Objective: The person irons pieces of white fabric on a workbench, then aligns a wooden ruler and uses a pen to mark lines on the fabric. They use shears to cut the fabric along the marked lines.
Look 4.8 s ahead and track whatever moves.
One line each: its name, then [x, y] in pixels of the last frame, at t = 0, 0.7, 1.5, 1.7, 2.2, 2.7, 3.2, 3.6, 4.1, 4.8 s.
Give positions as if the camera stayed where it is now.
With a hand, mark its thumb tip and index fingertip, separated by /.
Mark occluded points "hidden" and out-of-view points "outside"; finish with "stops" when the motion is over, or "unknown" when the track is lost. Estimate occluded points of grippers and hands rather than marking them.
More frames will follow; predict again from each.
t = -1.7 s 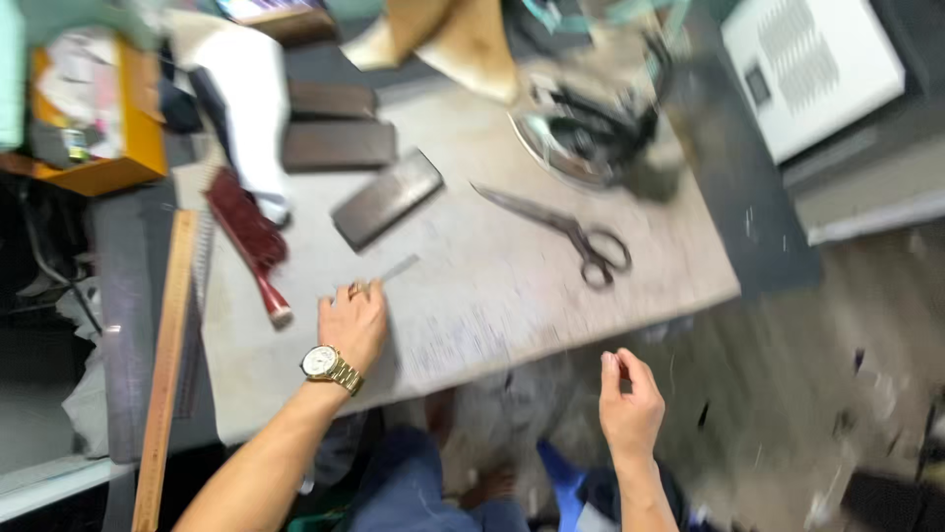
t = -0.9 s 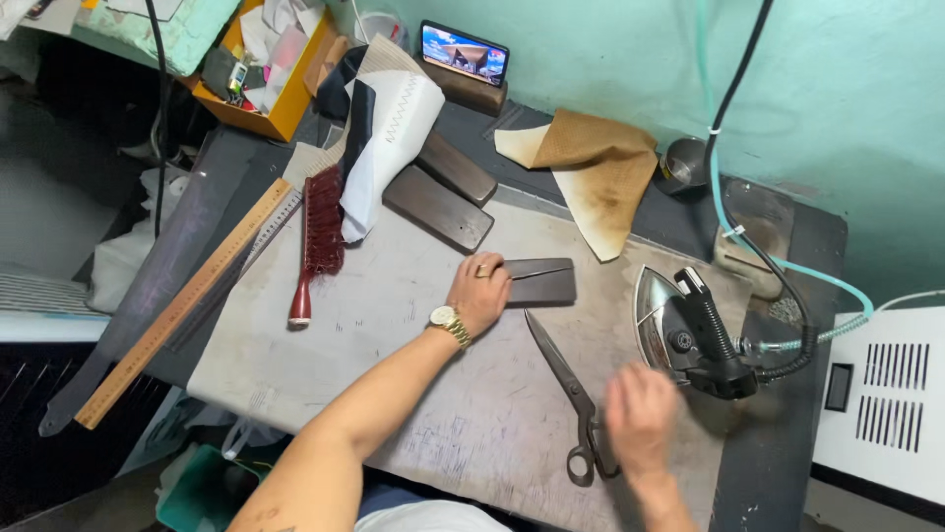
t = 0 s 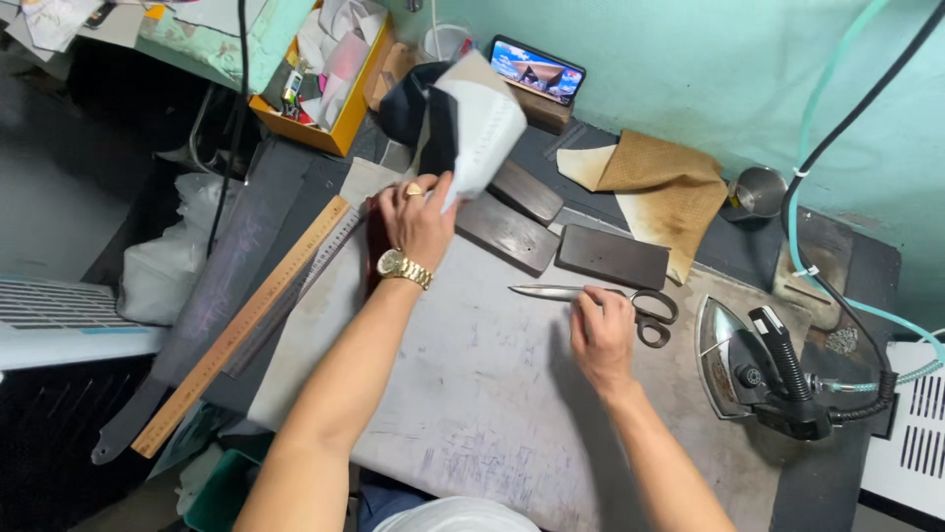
steam iron with black handle: [756, 369] [756, 369] [756, 369] [756, 369] [753, 365] [706, 450] [510, 440] [587, 438] [513, 456] [595, 453]
white fabric panel with zigzag stitching: [481, 130] [490, 201] [506, 291] [519, 322] [519, 386] [498, 391] [488, 379] [491, 388] [492, 385] [491, 393]
white fabric panel with beige striped side: [470, 74] [452, 147] [499, 237] stops
pale blue cloth piece: [440, 166] [363, 206] [352, 215] stops
left hand: [456, 196]/[449, 174] [322, 216]/[314, 198] [488, 329]/[487, 305] [481, 377]/[482, 373] [455, 399]/[441, 406] [432, 401]/[423, 408] [431, 401]/[426, 403] [430, 403]/[425, 405] [432, 400]/[423, 403] [427, 393]/[423, 397]
right hand: [578, 304]/[579, 299] [498, 243]/[523, 255] [548, 316]/[497, 312] [601, 339]/[614, 330] [785, 417]/[793, 385] [729, 413]/[725, 445] [486, 421]/[515, 430] [581, 405]/[609, 423] [483, 448]/[513, 454] [565, 439]/[596, 455]

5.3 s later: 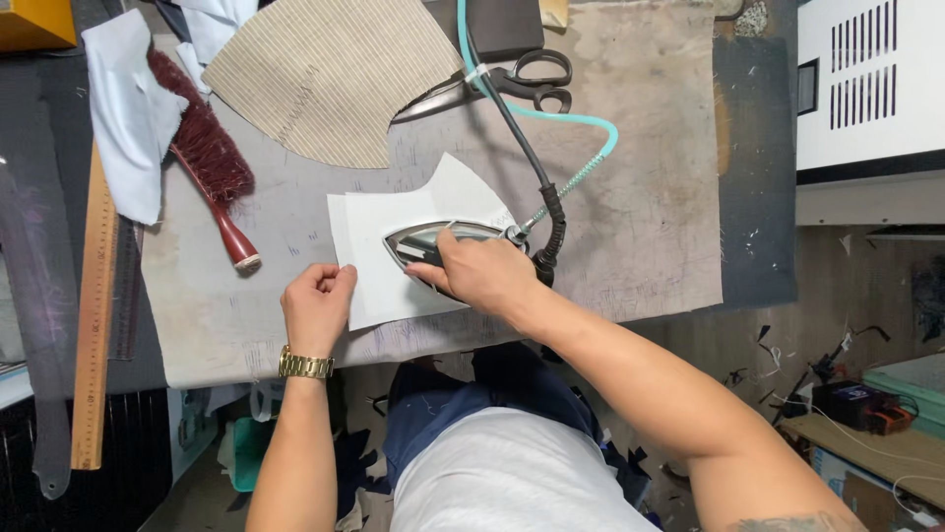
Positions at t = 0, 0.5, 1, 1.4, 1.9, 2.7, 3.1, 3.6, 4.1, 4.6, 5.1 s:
dark rectangular metal weight: [496, 27] [496, 27] outside [431, 254] [519, 127] [528, 133] stops
steam iron with black handle: [455, 259] [587, 216] [649, 214] [649, 214] [649, 214] [649, 214] [652, 215] [572, 314] [404, 294] [455, 270] [425, 226]
white fabric panel with zigzag stitching: [406, 239] [439, 244] [431, 250] [419, 253] [412, 251] [214, 306] stops
white fabric panel with beige striped side: [331, 80] [331, 80] [331, 80] [331, 80] [331, 80] [386, 187] [470, 242] [406, 245] [390, 239] [390, 256] [388, 263]
left hand: [349, 273]/[347, 279] [357, 272]/[355, 278] [356, 277]/[356, 283] [329, 269]/[341, 279] [339, 280]/[336, 285] [457, 304]/[405, 211] [418, 254]/[421, 236] [320, 278]/[325, 281] [337, 299]/[337, 315] [332, 298]/[335, 310] [338, 298]/[341, 309]
right hand: [413, 271]/[456, 260] [557, 183]/[591, 200] [480, 47]/outside [421, 285]/[427, 255] [496, 139]/[511, 109] [427, 282]/[393, 265] [651, 173]/[657, 168] [563, 286]/[576, 287] [358, 290]/[399, 281] [425, 271]/[464, 258] [385, 194]/[423, 187]

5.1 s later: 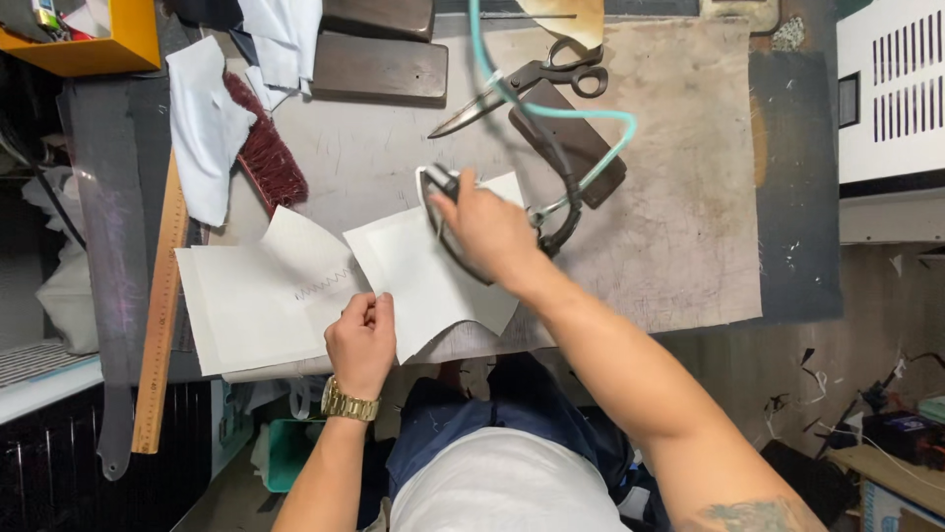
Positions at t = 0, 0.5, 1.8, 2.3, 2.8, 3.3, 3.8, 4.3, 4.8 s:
dark rectangular metal weight: [567, 143] [567, 143] [567, 143] [462, 290] [567, 174] [662, 123] stops
large black tailor's shears: [523, 80] [523, 80] [523, 80] [523, 80] [523, 80] [525, 63] [538, 39] stops
steam iron with black handle: [472, 225] [511, 325] [776, 269] [776, 269] [776, 269] [776, 269] [720, 248] [714, 225] [724, 236]
white fabric panel with beige striped side: [428, 266] [438, 255] [442, 262] [431, 253] [477, 262] [490, 295] [467, 230] [450, 231] [450, 231]
long wooden ruler: [161, 296] [161, 296] [161, 296] [161, 296] [161, 296] [161, 296] [161, 296] [158, 292] [169, 270]
left hand: [381, 297]/[384, 307] [374, 293]/[374, 307] [375, 290]/[370, 296] [353, 287]/[364, 302] [444, 304]/[434, 304] [467, 213]/[445, 221] [446, 209]/[445, 189] [183, 260]/[168, 269] [182, 267]/[165, 268]
right hand: [432, 198]/[466, 192] [472, 325]/[498, 322] [665, 179]/[681, 155] [453, 316]/[464, 284] [544, 193]/[570, 171] [537, 71]/[568, 51] [714, 294]/[721, 264] [663, 211]/[690, 192] outside

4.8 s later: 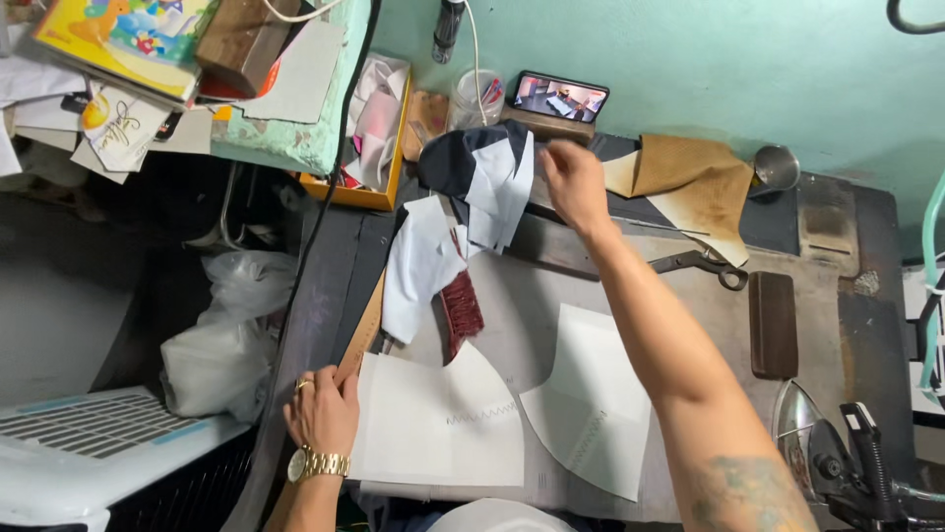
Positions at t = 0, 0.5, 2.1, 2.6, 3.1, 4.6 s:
long wooden ruler: [343, 377] [346, 382] [595, 410] stops
blue ballpoint pen: hidden hidden outside hidden hidden [673, 496]
left hand: [352, 376]/[335, 373] [353, 386]/[334, 378] outside unknown
right hand: [543, 155]/[545, 162] [489, 101]/[486, 110] outside outside outside/[757, 525] [623, 526]/[661, 488]

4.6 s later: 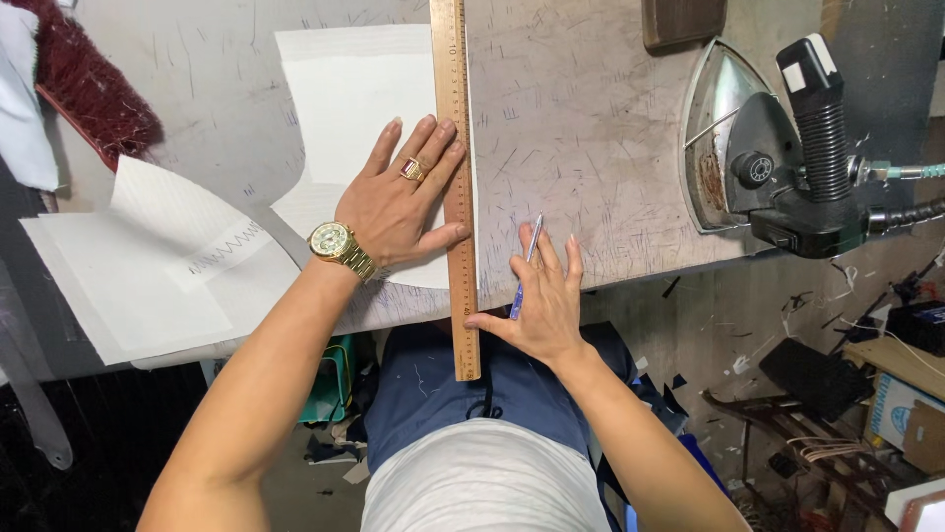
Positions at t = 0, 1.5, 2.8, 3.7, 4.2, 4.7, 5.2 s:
blue ballpoint pen: [526, 269] [555, 254] [513, 276] [505, 25] [527, 288] [509, 278] [507, 287]
left hand: [469, 230]/[467, 143] [474, 258]/[462, 138] [471, 252]/[462, 138] [466, 260]/[454, 146] [477, 255]/[459, 146] [463, 243]/[462, 157] [459, 237]/[459, 154]
right hand: [463, 320]/[508, 264] [533, 256]/[528, 242] [489, 281]/[490, 288] [469, 26]/[475, 16] [508, 285]/[502, 270] [458, 321]/[489, 263] [453, 349]/[486, 273]

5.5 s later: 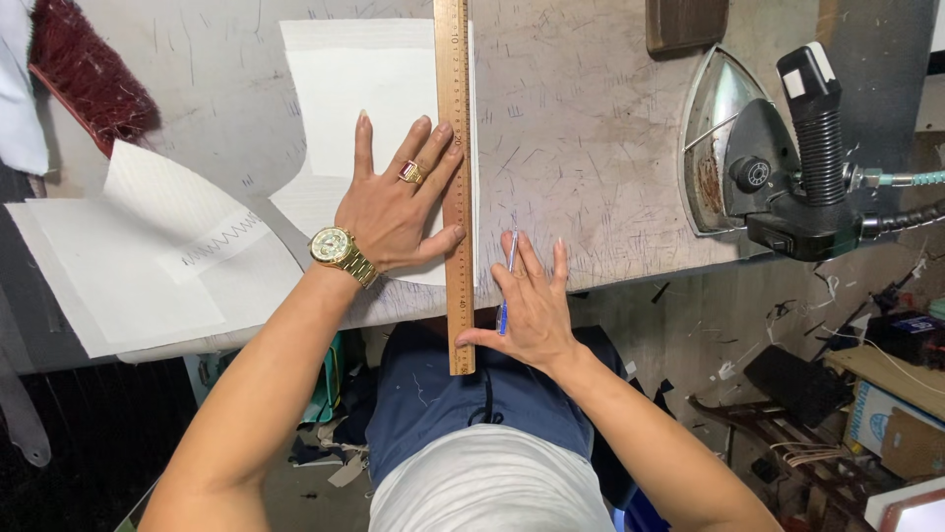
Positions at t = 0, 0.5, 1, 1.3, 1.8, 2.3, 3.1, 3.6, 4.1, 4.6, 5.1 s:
blue ballpoint pen: [508, 284] [508, 284] [508, 282] [508, 282] [509, 281] [508, 282] [507, 283] [507, 284] [508, 283] [530, 286] [506, 285]
left hand: [464, 229]/[465, 147] [463, 228]/[464, 146] [462, 227]/[465, 147] [463, 227]/[464, 147] [465, 227]/[464, 147] [463, 226]/[464, 146] [464, 226]/[462, 144] [464, 225]/[463, 145] [474, 256]/[462, 146] [467, 257]/[459, 140] [464, 255]/[459, 140]
right hand: [454, 342]/[488, 271] [453, 341]/[488, 272] [454, 341]/[487, 272] [453, 341]/[488, 272] [453, 341]/[488, 272] [453, 340]/[487, 271] [452, 339]/[492, 274] [452, 339]/[492, 274] [453, 338]/[488, 270] [505, 281]/[509, 249] [488, 288]/[480, 280]

